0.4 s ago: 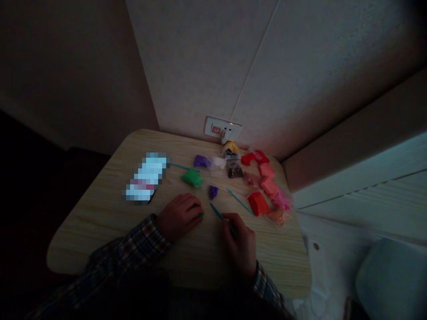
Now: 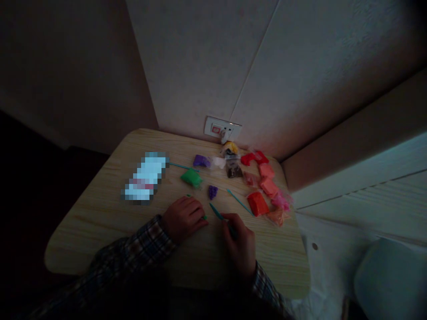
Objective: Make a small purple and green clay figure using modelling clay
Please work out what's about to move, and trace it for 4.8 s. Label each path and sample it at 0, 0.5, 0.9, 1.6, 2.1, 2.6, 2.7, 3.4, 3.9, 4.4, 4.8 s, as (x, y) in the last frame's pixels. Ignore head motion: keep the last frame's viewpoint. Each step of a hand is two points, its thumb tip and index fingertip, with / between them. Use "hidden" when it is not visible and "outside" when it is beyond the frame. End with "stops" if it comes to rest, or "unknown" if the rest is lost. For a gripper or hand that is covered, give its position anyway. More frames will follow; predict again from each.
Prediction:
teal plastic clay knife: (221, 217) (216, 225) (214, 225) (216, 225) (215, 226) (215, 226) (215, 225) (220, 222) (233, 218) stops
small green clay leaf piece: (204, 218) (204, 216) (204, 217) (206, 214) (205, 215) (206, 215) (205, 214) (212, 213) (205, 216) stops
left hand: (208, 219)/(202, 217) (202, 226)/(200, 226) (202, 230)/(204, 224) (203, 227)/(206, 220) (203, 226)/(207, 221) (203, 225)/(206, 220) (203, 226)/(207, 220) (203, 223)/(207, 221) (208, 217)/(210, 214) (211, 205)/(209, 210) (204, 204)/(204, 205)
right hand: (225, 222)/(220, 219) (221, 233)/(216, 229) (220, 234)/(214, 230) (221, 233)/(215, 229) (221, 233)/(215, 229) (221, 232)/(215, 230) (221, 232)/(215, 230) (224, 231)/(218, 228) (235, 223)/(232, 223) stops

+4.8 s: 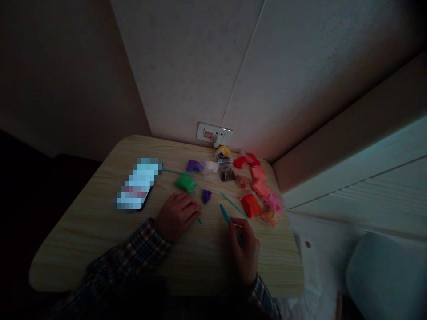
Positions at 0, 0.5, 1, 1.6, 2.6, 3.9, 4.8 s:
teal plastic clay knife: (230, 222) (229, 222) (229, 222) (229, 222) (213, 226) (218, 225) (218, 225)
left hand: (199, 209)/(199, 210) (188, 205)/(189, 203) (182, 199)/(182, 201) (185, 202)/(183, 202) (192, 213)/(195, 214) (200, 219)/(201, 218) (198, 217)/(199, 219)
right hand: (232, 225)/(229, 225) (230, 225)/(227, 225) (231, 225)/(228, 225) (230, 225)/(228, 224) (218, 232)/(212, 230) (222, 230)/(217, 228) (221, 229)/(216, 227)

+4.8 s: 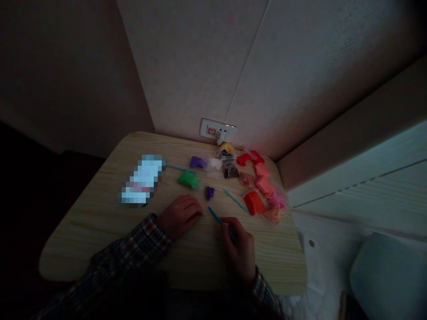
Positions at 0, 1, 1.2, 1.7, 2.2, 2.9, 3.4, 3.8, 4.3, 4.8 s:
teal plastic clay knife: (220, 221) (213, 213) (212, 213) (212, 213) (211, 213) (212, 213) (213, 213) (228, 205) (247, 126) (245, 137)
small green clay leaf piece: hidden (199, 203) (199, 205) (199, 206) (198, 204) (199, 205) (199, 206) (202, 184) (211, 131) (218, 130)
left hand: (201, 213)/(201, 215) (199, 208)/(197, 205) (201, 208)/(196, 206) (200, 206)/(196, 206) (199, 205)/(195, 205) (201, 207)/(196, 206) (201, 206)/(196, 205) (201, 200)/(197, 199) (213, 129)/(206, 139) (222, 134)/(214, 141)
right hand: (223, 226)/(218, 223) (218, 221)/(212, 215) (218, 222)/(210, 216) (218, 222)/(209, 215) (218, 221)/(211, 216) (218, 223)/(210, 216) (219, 223)/(211, 216) (230, 209)/(225, 205) (217, 141)/(217, 127) (221, 143)/(217, 137)

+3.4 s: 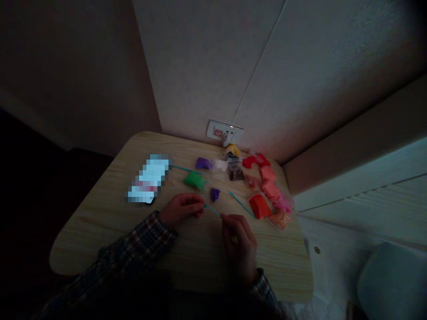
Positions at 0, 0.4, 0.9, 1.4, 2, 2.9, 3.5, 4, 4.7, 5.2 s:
teal plastic clay knife: (219, 214) (235, 208) (261, 130) (258, 141) (279, 146) (278, 128) (282, 124) (282, 127) (291, 122) (294, 121)
small green clay leaf piece: (205, 207) (210, 186) (224, 135) (231, 135) (242, 135) (242, 144) (244, 146) (243, 147) (247, 143) (248, 142)
left hand: (207, 207)/(202, 206) (208, 201)/(203, 200) (227, 132)/(218, 141) (235, 137)/(226, 144) (243, 137)/(235, 138) (243, 145)/(236, 150) (242, 151)/(237, 152) (241, 150)/(229, 156) (240, 141)/(232, 146) (235, 141)/(234, 144)
right hand: (225, 225)/(217, 217) (236, 211)/(232, 207) (230, 143)/(232, 130) (234, 145)/(230, 139) (240, 144)/(241, 137) (250, 137)/(230, 140) (246, 139)/(240, 145) (242, 145)/(241, 148) (243, 143)/(245, 140) (243, 145)/(250, 137)

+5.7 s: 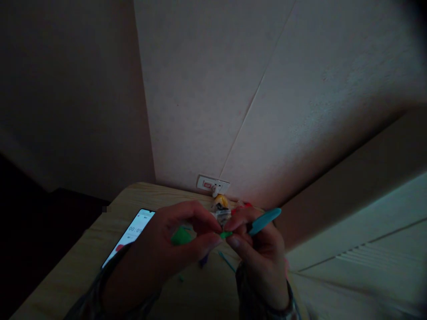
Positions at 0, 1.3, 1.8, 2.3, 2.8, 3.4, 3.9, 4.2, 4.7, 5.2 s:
teal plastic clay knife: (262, 222) (257, 221) (255, 220) (220, 223) (206, 231) (219, 217) (237, 222) (249, 225) (254, 226) (254, 235)
small green clay leaf piece: (225, 236) (226, 234) (224, 236) (213, 239) (209, 236) (202, 232) (211, 235) (215, 239) (217, 244) (219, 246)
left hand: (220, 234)/(215, 237) (222, 234)/(218, 242) (223, 240)/(220, 245) (202, 224)/(201, 229) (179, 210)/(178, 217) (197, 237)/(195, 233) (212, 241)/(205, 244) (215, 247)/(205, 252) (219, 256)/(212, 254) (218, 255)/(213, 256)
right hand: (226, 234)/(224, 232) (229, 233)/(222, 230) (225, 231)/(224, 237) (215, 235)/(214, 239) (210, 238)/(206, 241) (204, 226)/(205, 230) (213, 230)/(212, 235) (219, 235)/(217, 235) (223, 238)/(220, 239) (220, 251)/(219, 243)

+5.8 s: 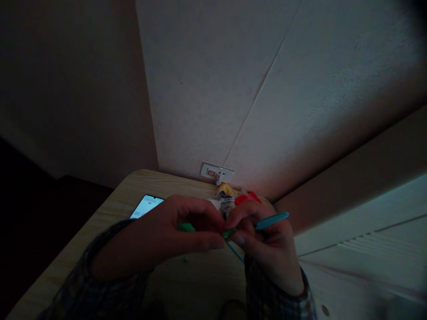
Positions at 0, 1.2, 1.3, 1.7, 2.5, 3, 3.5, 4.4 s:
teal plastic clay knife: (269, 222) (273, 234) (274, 234) (272, 240) (269, 247) (271, 252) (282, 252) (287, 249)
right hand: (231, 234)/(227, 232) (226, 237)/(229, 233) (226, 236)/(230, 232) (224, 237)/(228, 234) (222, 241)/(227, 233) (223, 237)/(226, 234) (227, 240)/(229, 234) (231, 235)/(229, 233)

